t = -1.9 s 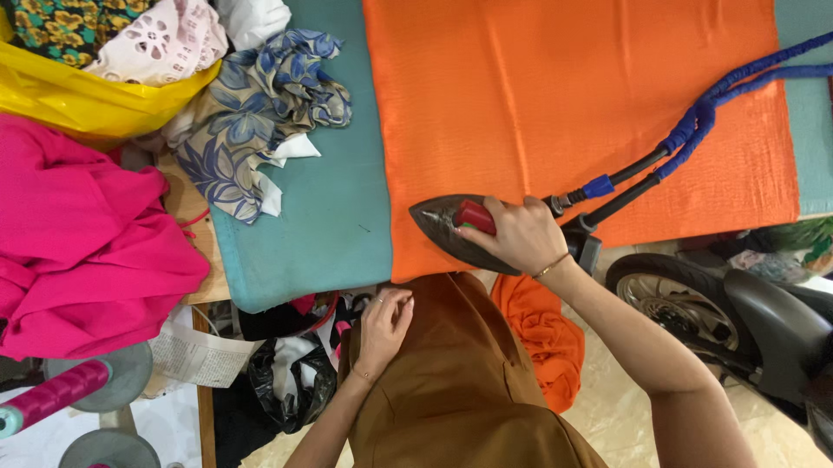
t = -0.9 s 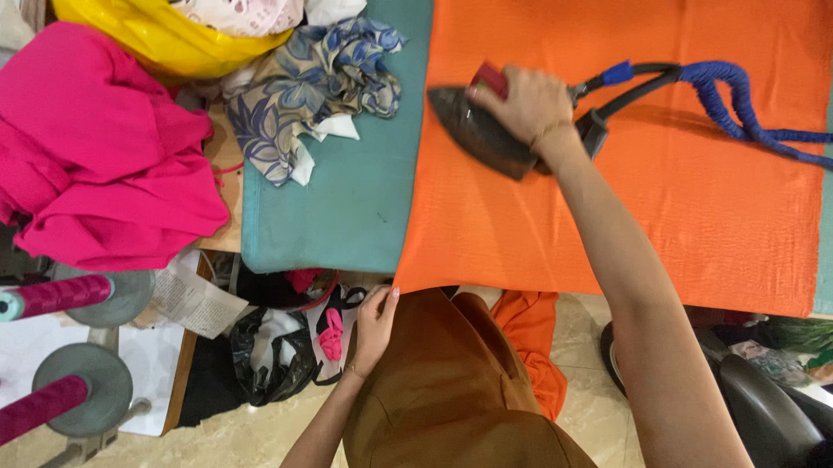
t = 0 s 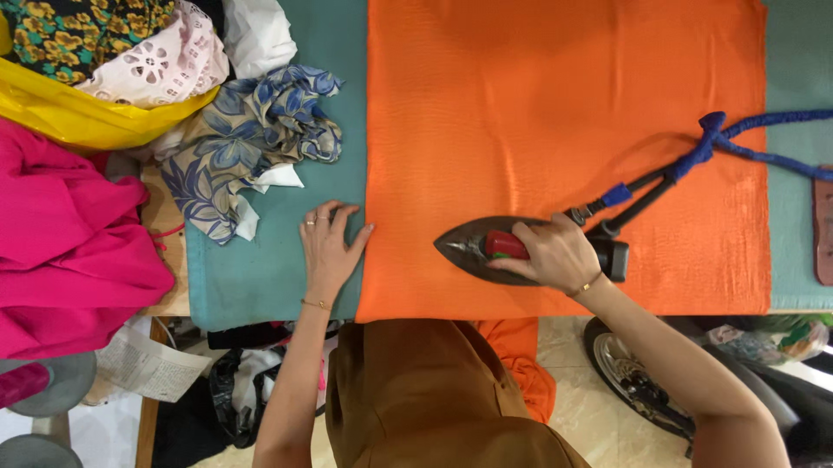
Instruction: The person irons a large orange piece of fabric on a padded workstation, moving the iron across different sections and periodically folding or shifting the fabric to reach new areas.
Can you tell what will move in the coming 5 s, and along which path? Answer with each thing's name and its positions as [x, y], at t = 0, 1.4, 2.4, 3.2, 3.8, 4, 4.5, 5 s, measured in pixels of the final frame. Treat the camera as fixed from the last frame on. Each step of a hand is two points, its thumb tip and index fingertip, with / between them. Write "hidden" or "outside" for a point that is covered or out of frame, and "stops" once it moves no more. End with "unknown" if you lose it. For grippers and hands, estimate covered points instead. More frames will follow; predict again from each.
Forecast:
steam iron with red handle and blue hose: [508, 250] outside [479, 47] [478, 194] [493, 130] [494, 129] [487, 199] [581, 277]
left hand: [370, 225]/[352, 207] [354, 85]/[331, 62] [364, 100]/[331, 74] [390, 202]/[370, 176] [405, 220]/[383, 193] [406, 220]/[385, 195] [400, 220]/[381, 197] [444, 229]/[415, 204]
right hand: [492, 264]/[526, 241] outside [449, 4]/[488, 5] [451, 174]/[490, 172] [464, 91]/[506, 95] [468, 89]/[508, 89] [465, 185]/[495, 171] [565, 293]/[584, 262]

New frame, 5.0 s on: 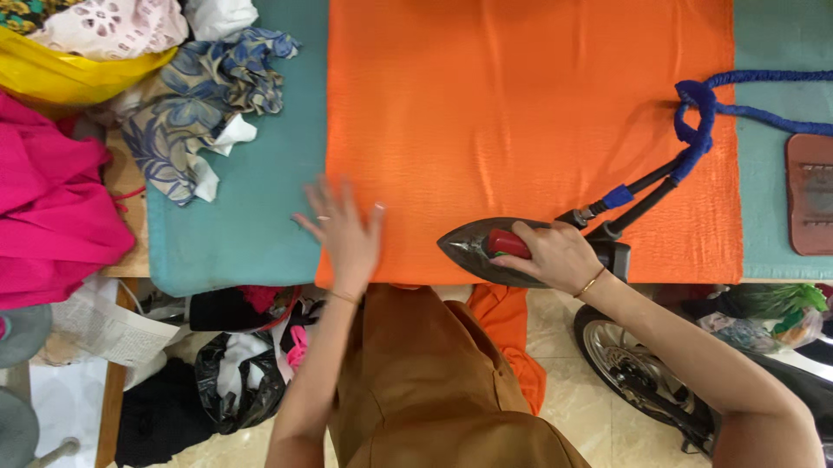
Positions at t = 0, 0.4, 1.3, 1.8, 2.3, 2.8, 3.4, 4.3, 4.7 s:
steam iron with red handle and blue hose: [510, 250] [525, 215] [505, 140] [441, 255] [394, 178] [398, 147] [400, 238] [396, 78] [419, 184]
left hand: [376, 205]/[345, 179] [425, 223]/[399, 189] [401, 222]/[396, 214] [335, 251]/[325, 239] [296, 220]/[288, 213] [292, 216]/[285, 209] [288, 212]/[280, 207] stops
right hand: [493, 266]/[515, 234] [507, 223]/[536, 200] [479, 129]/[505, 102] [419, 274]/[451, 240] [366, 174]/[403, 154] [357, 118]/[404, 106] [377, 249]/[409, 220] [355, 42]/[403, 30] [403, 177]/[422, 159]

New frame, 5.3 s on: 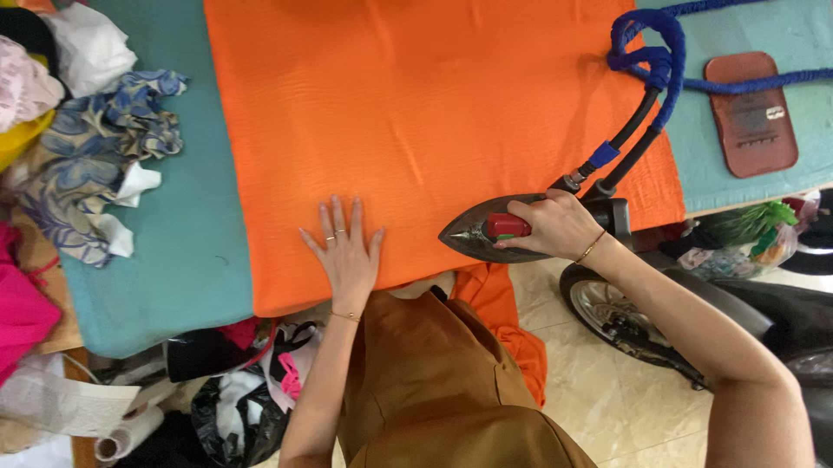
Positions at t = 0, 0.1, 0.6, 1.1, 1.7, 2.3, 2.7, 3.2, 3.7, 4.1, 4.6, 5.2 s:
steam iron with red handle and blue hose: [510, 230] [521, 226] [500, 124] [482, 104] [497, 202] [433, 119] [436, 203] [412, 171] [406, 103] [484, 223] [568, 168] [586, 150]
large orange fabric piece: [436, 114] [436, 114] [436, 114] [436, 114] [436, 114] [457, 86] [422, 96] stops
left hand: [381, 230]/[354, 201] [385, 228]/[356, 199] [386, 224]/[365, 209] [367, 228]/[347, 218] [314, 264]/[293, 263] [271, 297]/[278, 295] [325, 259]/[313, 253] [348, 228]/[341, 219] [347, 229]/[333, 215] [398, 227]/[383, 211] [467, 221]/[451, 197] [471, 215]/[457, 189]
right hand: [498, 245]/[516, 215] [508, 245]/[525, 211] [483, 121]/[508, 95] [455, 93]/[479, 70] [481, 217]/[503, 183] [396, 111]/[428, 85] [419, 221]/[437, 183] [388, 177]/[413, 142] [370, 90]/[407, 63] [466, 246]/[481, 203] [552, 178]/[578, 153] [571, 151]/[593, 123]

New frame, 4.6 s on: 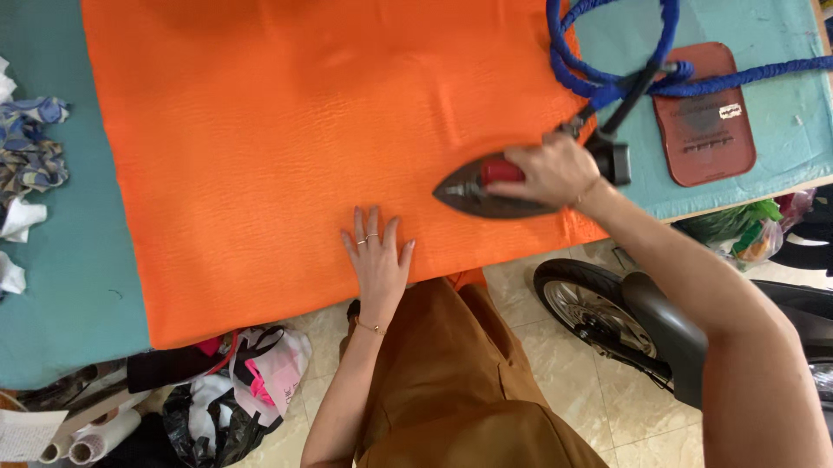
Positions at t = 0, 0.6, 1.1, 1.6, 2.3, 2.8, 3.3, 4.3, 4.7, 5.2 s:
steam iron with red handle and blue hose: [508, 182] [527, 160] [585, 160] [582, 85] [592, 153] [538, 151] [389, 165] [307, 221] [210, 122] [166, 67]
left hand: [413, 244]/[393, 220] [416, 237]/[398, 212] [447, 223]/[432, 197] [449, 220]/[429, 192] [451, 215]/[428, 184] [399, 218]/[368, 200] [312, 252]/[274, 245] [225, 239]/[198, 233] [215, 231]/[186, 222] [209, 199]/[181, 186]
right hand: [491, 195]/[518, 165] [510, 164]/[533, 131] [576, 124]/[606, 133] [585, 22]/[609, 44] [576, 132]/[607, 128] [523, 157]/[542, 131] [360, 175]/[373, 137] [290, 244]/[303, 203] [157, 103]/[202, 84] [92, 31]/[162, 28]

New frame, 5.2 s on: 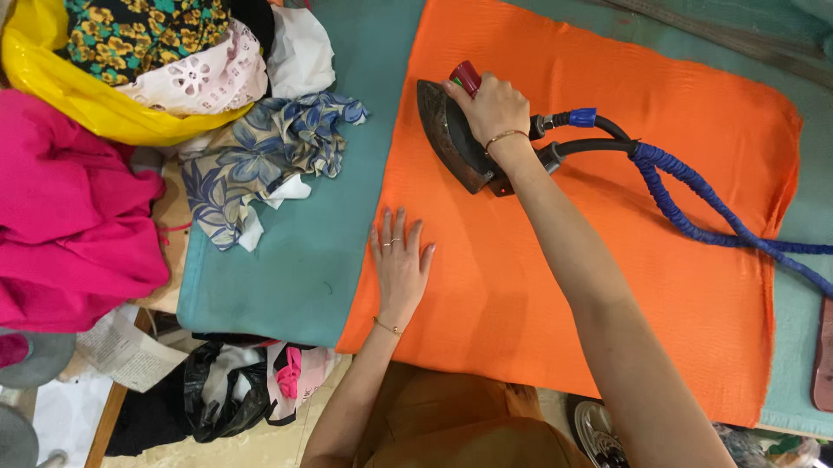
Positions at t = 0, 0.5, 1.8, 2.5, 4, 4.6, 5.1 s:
steam iron with red handle and blue hose: [469, 133] [460, 68] [450, 51] [490, 166] [561, 66] [537, 168] [581, 327]
left hand: [431, 245]/[417, 224] [438, 227]/[416, 198] [435, 215]/[419, 188] [433, 216]/[423, 193] [440, 226]/[427, 196] [439, 229]/[427, 197] [472, 284]/[468, 245]
right hand: [444, 88]/[483, 104] [447, 4]/[478, 29] outside/[467, 15] [476, 152]/[498, 149] [557, 9]/[589, 17] [525, 150]/[551, 145] [567, 324]/[602, 318]

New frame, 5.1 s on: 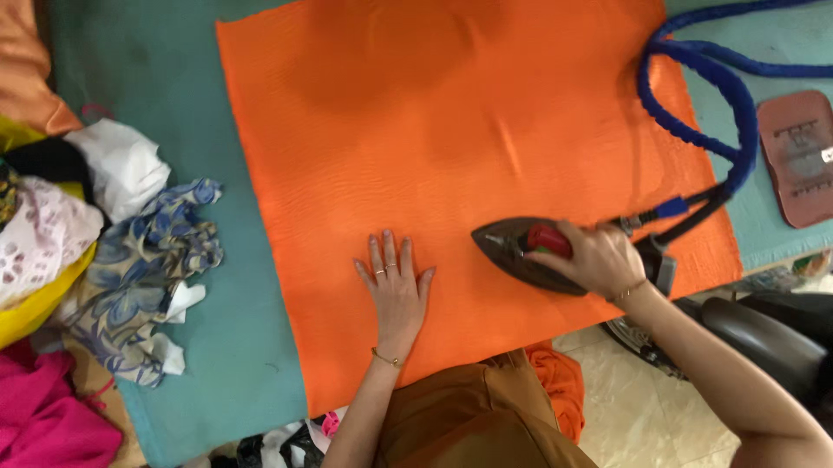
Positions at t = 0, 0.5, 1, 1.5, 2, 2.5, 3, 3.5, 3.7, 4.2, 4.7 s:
steam iron with red handle and blue hose: [547, 254] [618, 152] [644, 136] [691, 243] [722, 119] [724, 236] outside outside [795, 125] stops
large orange fabric piece: [475, 162] [475, 162] [475, 162] [475, 162] [475, 162] [475, 162] [475, 162] [475, 162] [475, 162] [443, 103] [418, 96]
left hand: [432, 267]/[406, 235] [504, 275]/[477, 241] [567, 271]/[539, 234] [577, 267]/[551, 230] [589, 266]/[561, 229] [578, 262]/[551, 228] [451, 273]/[409, 261] [339, 261]/[299, 261] [307, 199]/[269, 194] [226, 47]/[191, 36] outside/[169, 3]
right hand: [532, 258]/[563, 233] [606, 141]/[636, 121] [626, 113]/[656, 107] [682, 256]/[705, 230] [706, 94]/[737, 80] [727, 251]/[730, 214] outside [826, 98]/outside [718, 67]/[740, 37] outside outside

